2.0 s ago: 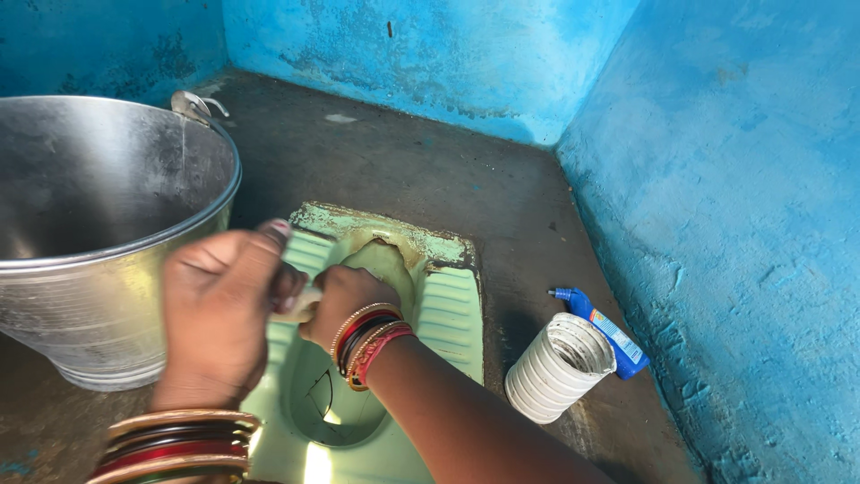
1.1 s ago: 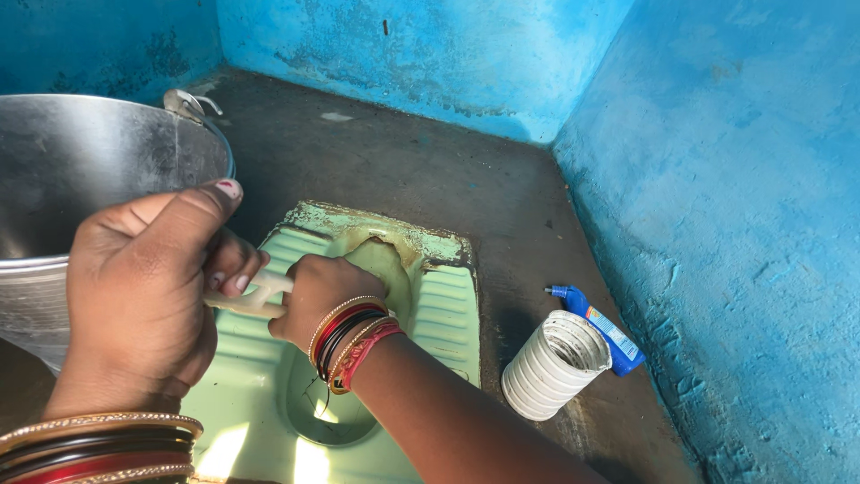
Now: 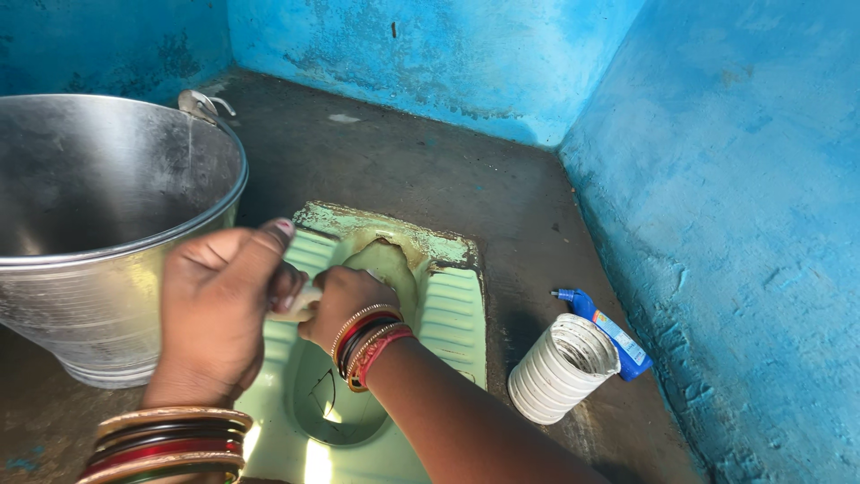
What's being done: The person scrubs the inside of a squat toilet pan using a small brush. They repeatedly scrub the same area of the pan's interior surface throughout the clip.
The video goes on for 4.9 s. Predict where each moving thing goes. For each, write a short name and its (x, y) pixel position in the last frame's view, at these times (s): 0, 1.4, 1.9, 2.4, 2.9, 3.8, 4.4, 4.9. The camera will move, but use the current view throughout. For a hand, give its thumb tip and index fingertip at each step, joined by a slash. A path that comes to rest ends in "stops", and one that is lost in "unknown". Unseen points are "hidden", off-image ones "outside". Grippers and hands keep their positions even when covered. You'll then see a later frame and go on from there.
left hand: (281, 229)/(281, 281) (274, 238)/(280, 283) (270, 239)/(274, 290) (259, 236)/(259, 287) (265, 218)/(267, 271) (294, 245)/(285, 301) (265, 234)/(260, 291) (267, 224)/(262, 282)
right hand: (305, 328)/(322, 293) (305, 330)/(318, 292) (305, 336)/(315, 310) stops

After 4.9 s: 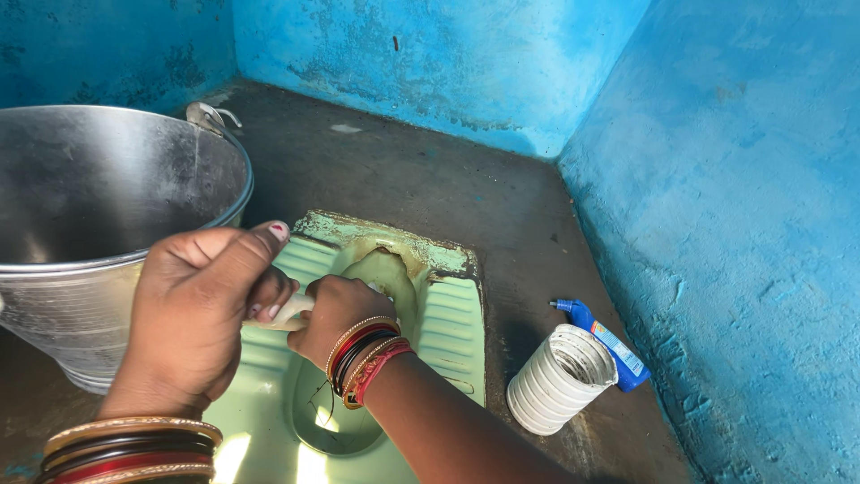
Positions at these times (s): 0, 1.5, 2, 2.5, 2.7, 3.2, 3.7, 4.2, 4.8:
left hand: (271, 235)/(266, 291) (284, 250)/(274, 310) (273, 235)/(266, 296) (268, 231)/(258, 287) (269, 235)/(262, 291) (255, 224)/(244, 284) (259, 245)/(249, 300) (275, 242)/(263, 298) (265, 239)/(256, 296)

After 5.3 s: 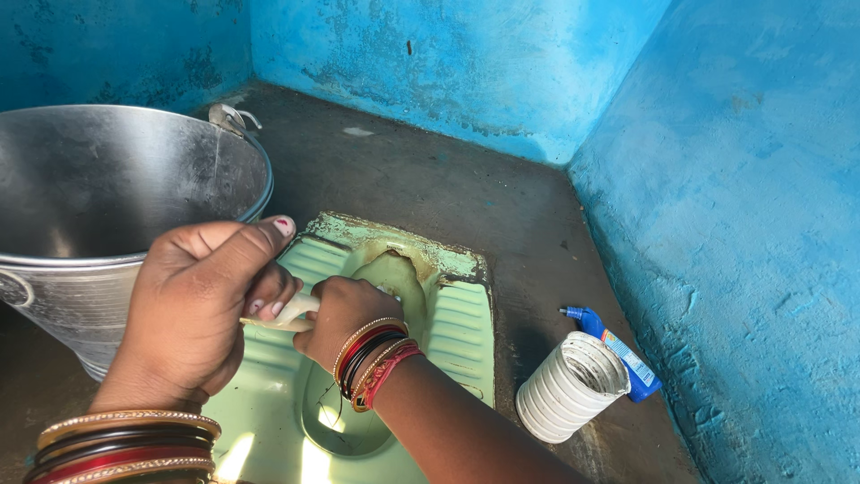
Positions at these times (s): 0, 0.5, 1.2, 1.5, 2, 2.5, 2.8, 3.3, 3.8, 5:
white-handled toilet brush: (301, 307) (313, 311) (307, 309) (305, 307) (310, 308) (305, 310) (323, 314) (314, 309) (305, 307) (315, 312)
left hand: (274, 227)/(261, 286) (294, 244)/(284, 295) (284, 239)/(271, 294) (282, 231)/(268, 288) (290, 236)/(277, 292) (280, 244)/(273, 294) (305, 259)/(297, 310) (294, 241)/(290, 290) (282, 237)/(278, 285) (296, 250)/(286, 296)

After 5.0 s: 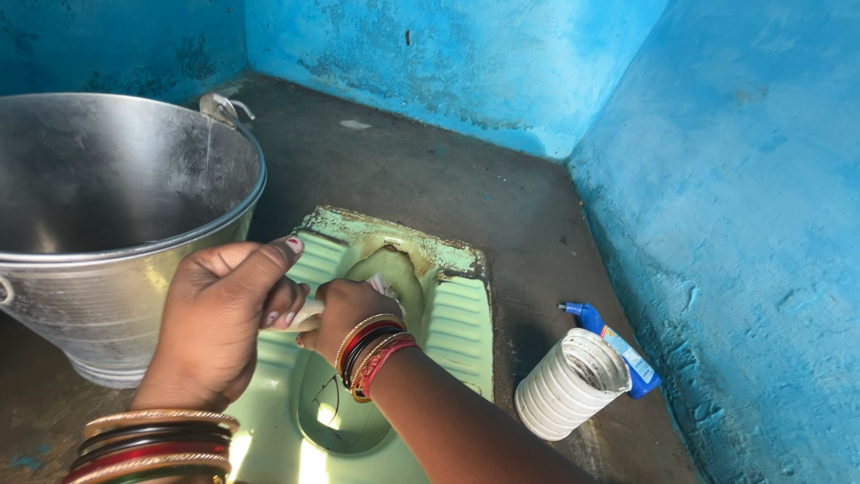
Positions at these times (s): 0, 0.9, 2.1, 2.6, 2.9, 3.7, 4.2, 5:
white-handled toilet brush: (310, 309) (307, 308) (319, 309) (318, 313) (290, 303) (309, 305) stops
left hand: (290, 247)/(280, 294) (289, 232)/(276, 287) (309, 244)/(294, 293) (304, 252)/(289, 304) (267, 223)/(252, 277) (293, 234)/(281, 286) (291, 236)/(276, 292) (293, 230)/(278, 284)

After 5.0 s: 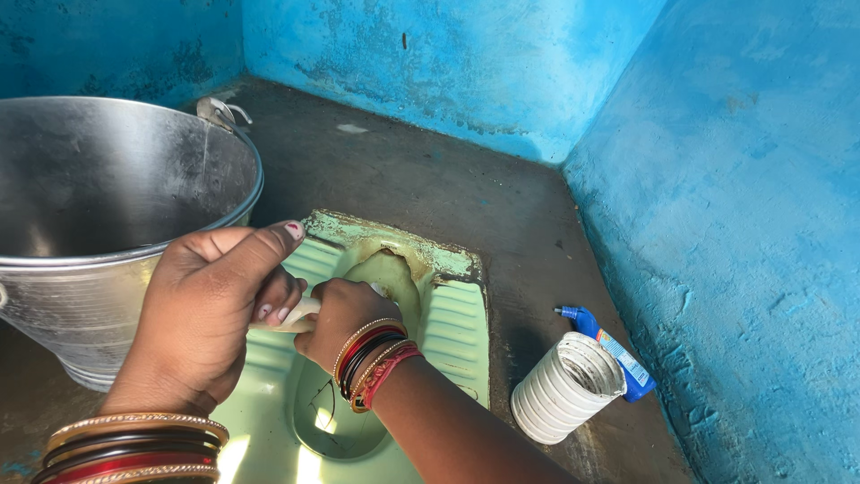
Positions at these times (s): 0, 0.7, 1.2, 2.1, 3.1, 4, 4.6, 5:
white-handled toilet brush: (305, 309) (308, 310) (318, 312) (314, 309) (327, 314) (305, 314) (320, 314) (314, 309)
left hand: (289, 235)/(274, 289) (294, 234)/(273, 292) (311, 245)/(294, 298) (302, 238)/(288, 296) (321, 258)/(305, 312) (291, 244)/(276, 296) (313, 251)/(296, 300) (307, 235)/(286, 290)

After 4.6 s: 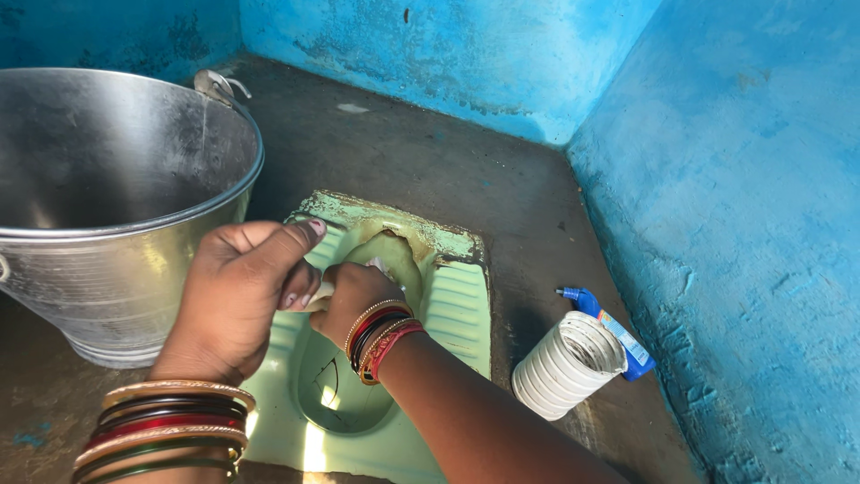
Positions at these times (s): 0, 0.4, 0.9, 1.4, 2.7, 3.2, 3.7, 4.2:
left hand: (314, 228)/(298, 276) (308, 210)/(288, 266) (312, 207)/(289, 260) (325, 225)/(311, 277) (310, 206)/(286, 261) (304, 196)/(280, 250) (311, 207)/(291, 263) (320, 216)/(306, 267)

